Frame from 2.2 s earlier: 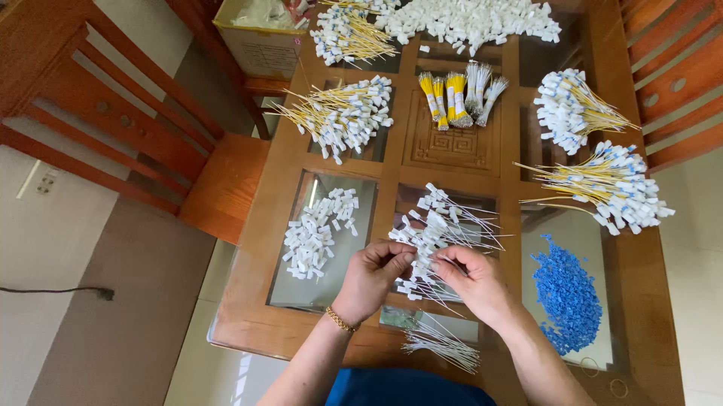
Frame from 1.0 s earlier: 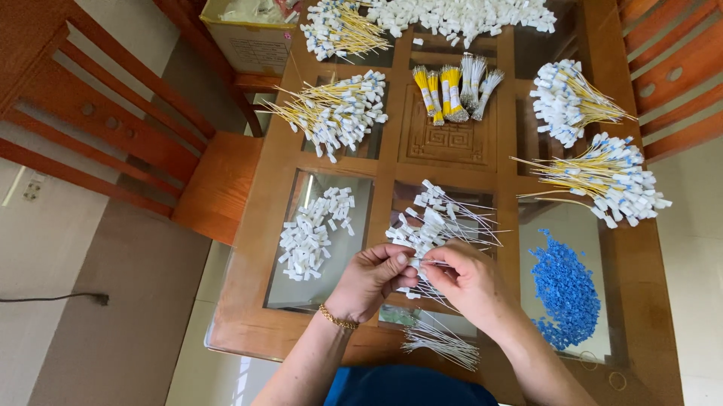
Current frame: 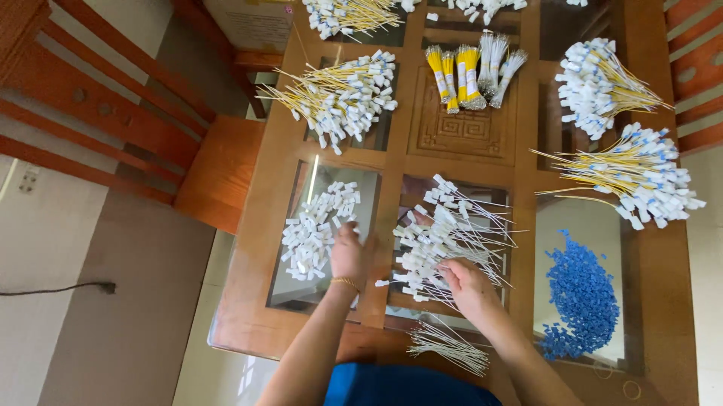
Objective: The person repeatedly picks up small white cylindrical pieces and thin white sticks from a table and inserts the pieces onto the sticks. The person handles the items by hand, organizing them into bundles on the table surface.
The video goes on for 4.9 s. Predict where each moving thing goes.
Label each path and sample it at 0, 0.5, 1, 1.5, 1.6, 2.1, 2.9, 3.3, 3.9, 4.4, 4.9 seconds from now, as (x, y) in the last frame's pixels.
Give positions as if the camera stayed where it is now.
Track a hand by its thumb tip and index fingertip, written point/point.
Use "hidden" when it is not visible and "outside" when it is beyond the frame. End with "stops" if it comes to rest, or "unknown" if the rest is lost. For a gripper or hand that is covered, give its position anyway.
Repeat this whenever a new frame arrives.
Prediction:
small white cap: hidden hidden hidden hidden hidden hidden hidden hidden (424, 262) (428, 276) (429, 268)
left hand: (376, 234)/(356, 228) (357, 238)/(350, 233) (427, 272)/(428, 272) (421, 267)/(430, 256) (420, 269)/(424, 255) (425, 275)/(425, 256) (420, 279)/(422, 263) (360, 236)/(355, 229) (426, 270)/(430, 255) (414, 269)/(424, 257) (412, 261)/(418, 258)
right hand: (444, 270)/(437, 267) (452, 266)/(451, 261) (447, 281)/(446, 277) (456, 274)/(449, 267) (458, 273)/(453, 268) (457, 280)/(456, 273) (441, 282)/(441, 277) (457, 265)/(450, 256) (450, 278)/(450, 273) (449, 283)/(444, 274) (450, 286)/(450, 282)

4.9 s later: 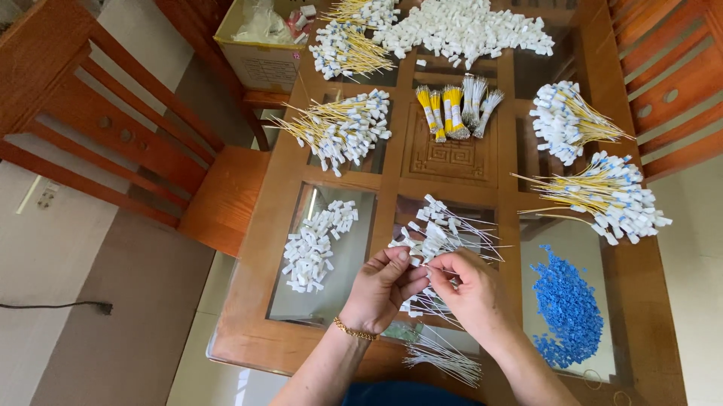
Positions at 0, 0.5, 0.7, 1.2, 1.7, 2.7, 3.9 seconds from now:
left hand: (401, 256)/(406, 254) (405, 261)/(406, 258) (410, 261)/(409, 259) (412, 269)/(408, 267) (441, 286)/(443, 291) (345, 245)/(343, 243) (419, 265)/(419, 239)
right hand: (434, 274)/(434, 269) (433, 275)/(434, 271) (433, 274)/(432, 269) (501, 246)/(489, 232) (433, 263)/(420, 247) (453, 281)/(450, 274) (451, 279)/(447, 272)

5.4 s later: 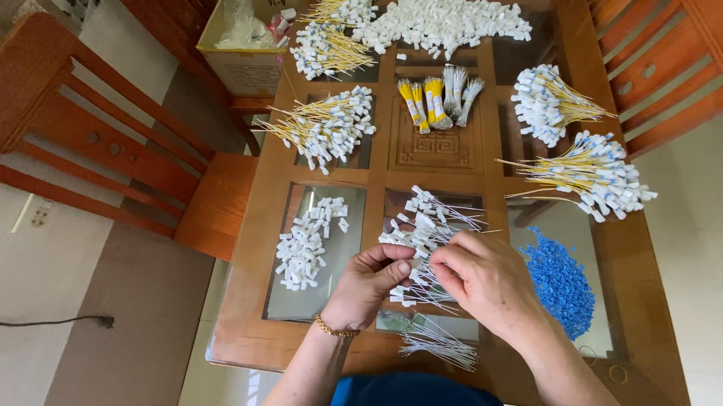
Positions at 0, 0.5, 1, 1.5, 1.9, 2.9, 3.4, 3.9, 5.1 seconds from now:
pile of white sticks with white caps: (427, 238) (427, 238) (427, 238) (429, 248) (431, 190) stops
bundle of thin white sticks: (438, 343) (438, 343) (438, 343) (438, 343) (438, 343) (422, 309) (425, 316) (422, 289) (474, 284)
left hand: (404, 267)/(410, 254) (404, 259)/(409, 251) (407, 255)/(411, 252) (377, 253)/(374, 244) (352, 269)/(354, 261) (347, 278)/(350, 269) (380, 297)/(380, 295) (411, 322)/(414, 325) (345, 206)/(335, 188)
right hand: (440, 264)/(440, 266) (431, 264)/(433, 265) (429, 268)/(430, 273) (419, 280)/(421, 257) (413, 223)/(415, 189) (424, 299)/(424, 293) (418, 304)/(418, 299) (424, 292)/(425, 292) (455, 284)/(452, 280)

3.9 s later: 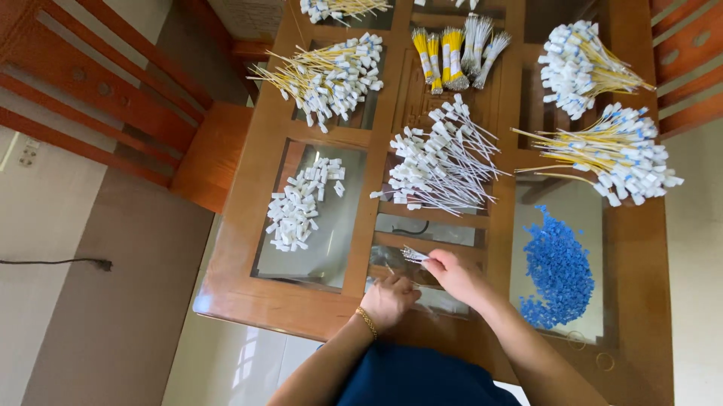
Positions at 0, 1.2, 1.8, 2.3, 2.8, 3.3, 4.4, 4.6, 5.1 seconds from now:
bundle of thin white sticks: (425, 261) (482, 264) (460, 239) (451, 208) (445, 215) (444, 216) (463, 219) (458, 217) (454, 214)
small white cap: hidden hidden hidden (403, 187) (408, 200) (415, 206) (403, 217) (403, 217) hidden
left hand: (410, 293)/(413, 296) (351, 168)/(343, 149) (349, 181)/(347, 180) (385, 172)/(398, 165) (389, 191)/(396, 186) (399, 198)/(404, 196) (343, 168)/(345, 171) (373, 164)/(374, 159) (403, 204)/(409, 203)
right hand: (427, 265)/(427, 265) (460, 259)/(457, 254) (430, 223)/(428, 218) (421, 203)/(418, 193) (424, 217)/(431, 205) (430, 215)/(434, 208) (445, 202)/(439, 207) (437, 204)/(433, 206) (426, 209)/(424, 210)

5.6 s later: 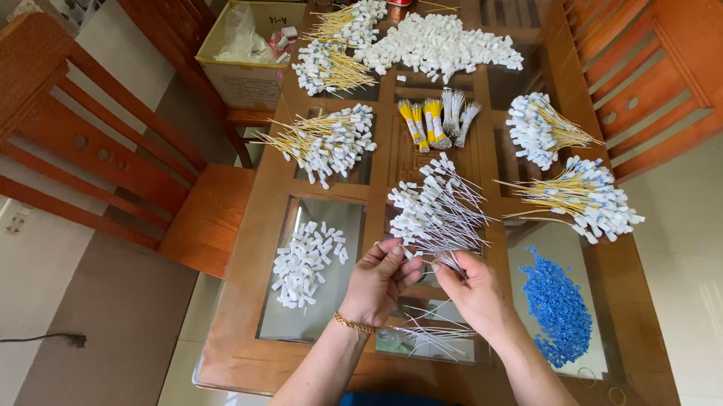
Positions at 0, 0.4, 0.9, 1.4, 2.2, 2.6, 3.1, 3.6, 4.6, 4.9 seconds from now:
bundle of thin white sticks: (452, 266) (446, 264) (442, 265) (434, 257) (446, 269) (445, 274) (444, 274) (448, 273) (444, 277) (438, 276)
small white cap: (407, 253) (411, 256) (419, 263) (416, 256) (403, 281) (403, 281) hidden hidden hidden hidden
left hand: (395, 250)/(399, 243) (397, 252)/(402, 246) (405, 258)/(409, 255) (409, 251)/(407, 256) (341, 273)/(336, 264) (337, 266)/(340, 255) (402, 273)/(407, 268) (411, 269)/(412, 270) (405, 264)/(409, 264) (405, 263)/(408, 264)
right hand: (439, 272)/(432, 265) (435, 273)/(439, 267) (431, 274)/(430, 268) (424, 262)/(427, 263) (434, 269)/(428, 270) (425, 277)/(426, 270) (424, 279)/(423, 274) (428, 280)/(427, 276) (429, 280)/(430, 278) (431, 284)/(432, 281)

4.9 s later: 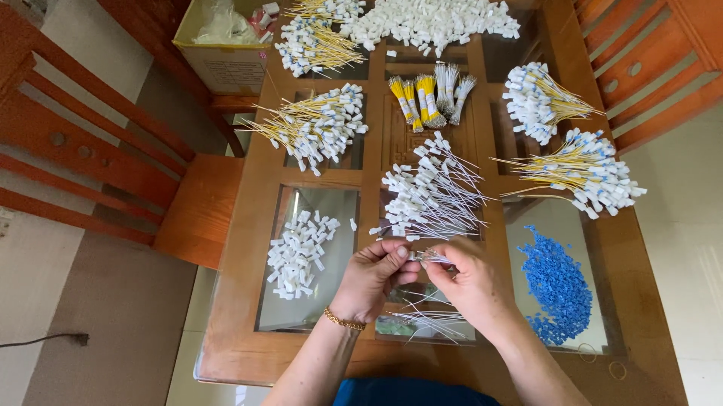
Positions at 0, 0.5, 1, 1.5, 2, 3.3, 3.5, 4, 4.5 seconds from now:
bundle of thin white sticks: (437, 258) (439, 255) (426, 259) (427, 248) (439, 233) (444, 256) (442, 256) (439, 260) (425, 260)
left hand: (402, 247)/(406, 248) (401, 246)/(403, 246) (407, 253)/(406, 255) (359, 233)/(353, 225) (359, 224)/(359, 223) (400, 262)/(402, 250) stops
right hand: (430, 267)/(431, 264) (428, 261)/(435, 261) (421, 266)/(424, 261) (420, 254)/(419, 254) (428, 237)/(426, 241) (430, 263)/(426, 268) (428, 265)/(427, 270) (423, 268)/(425, 269) (418, 266)/(420, 268)

